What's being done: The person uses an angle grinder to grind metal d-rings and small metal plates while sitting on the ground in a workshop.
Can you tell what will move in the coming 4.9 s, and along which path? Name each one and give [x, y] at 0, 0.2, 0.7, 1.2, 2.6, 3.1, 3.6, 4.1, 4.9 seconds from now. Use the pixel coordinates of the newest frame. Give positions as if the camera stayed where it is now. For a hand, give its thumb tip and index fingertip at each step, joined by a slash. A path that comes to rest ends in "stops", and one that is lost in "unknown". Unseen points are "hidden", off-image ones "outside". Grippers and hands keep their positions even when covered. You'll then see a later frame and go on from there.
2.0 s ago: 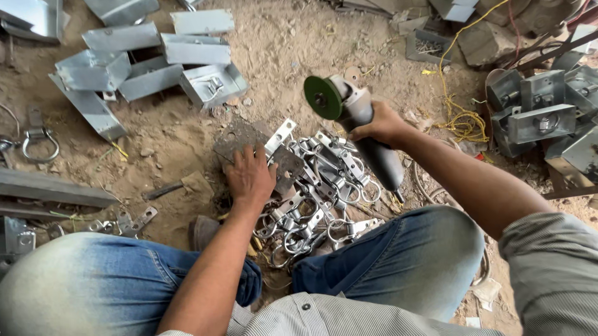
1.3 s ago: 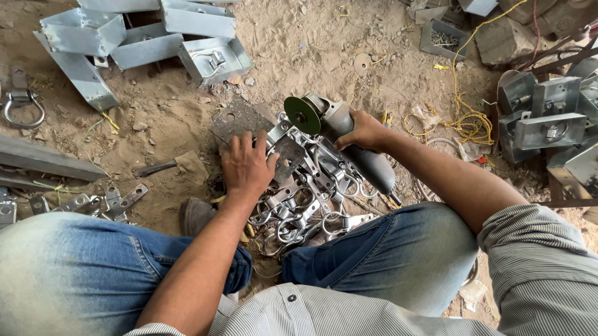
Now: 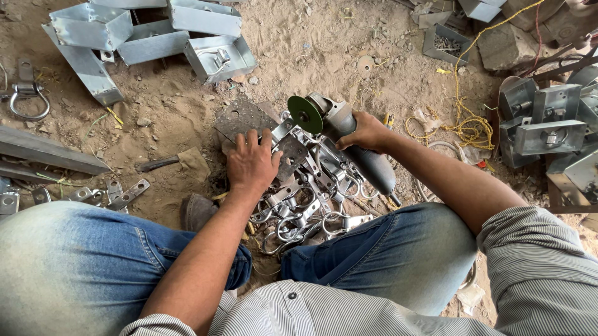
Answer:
right hand: [341, 149]/[344, 127] [341, 149]/[344, 127] [341, 148]/[346, 127] [342, 146]/[348, 121] [336, 143]/[345, 119] [340, 146]/[348, 122] [336, 139]/[344, 117] [338, 137]/[344, 116] [343, 145]/[352, 121]

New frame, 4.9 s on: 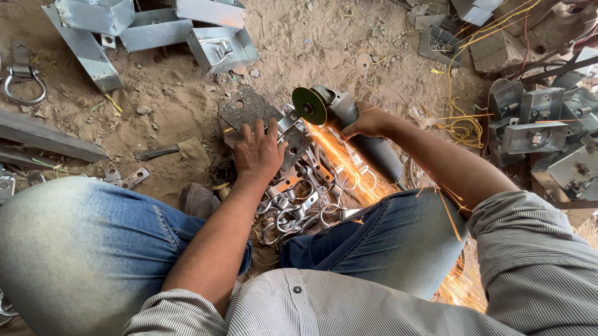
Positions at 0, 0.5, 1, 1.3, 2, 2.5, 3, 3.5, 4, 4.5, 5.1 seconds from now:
angle grinder with green disc: [348, 121] [342, 116] [356, 126] [345, 117] [350, 118] [357, 108] [350, 116] [350, 119] [354, 116] [354, 122] [350, 129]
left hand: [286, 145]/[271, 121] [287, 146]/[271, 121] [287, 144]/[271, 119] [289, 146]/[274, 121] [290, 146]/[274, 122] [290, 146]/[272, 132] [284, 135]/[272, 128] [285, 135]/[272, 127] [282, 132]/[273, 122] [284, 153]/[271, 123] [282, 146]/[267, 122]
right hand: [345, 137]/[354, 114] [339, 130]/[347, 109] [350, 139]/[358, 116] [342, 128]/[351, 107] [345, 131]/[352, 110] [350, 124]/[358, 104] [346, 132]/[351, 111] [344, 132]/[346, 114] [349, 129]/[355, 111] [349, 137]/[354, 117] [347, 144]/[347, 123]

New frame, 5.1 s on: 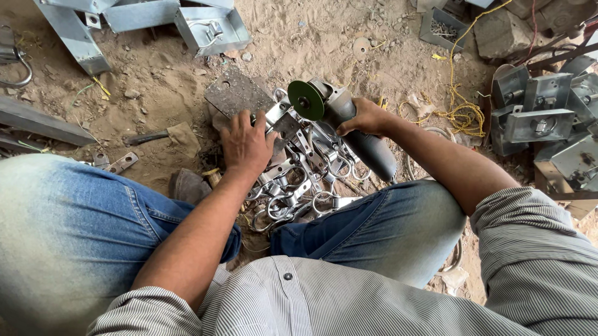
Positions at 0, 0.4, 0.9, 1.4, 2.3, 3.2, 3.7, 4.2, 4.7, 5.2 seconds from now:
angle grinder with green disc: [346, 119] [346, 117] [342, 114] [342, 109] [343, 112] [339, 106] [339, 107] [344, 111] [342, 112] [337, 107]
right hand: [343, 134]/[342, 113] [341, 134]/[343, 112] [337, 128]/[346, 106] [335, 127]/[344, 104] [338, 128]/[345, 107] [334, 123]/[342, 100] [335, 126]/[345, 104] [338, 128]/[346, 104] [338, 128]/[345, 106] [333, 121]/[339, 100]

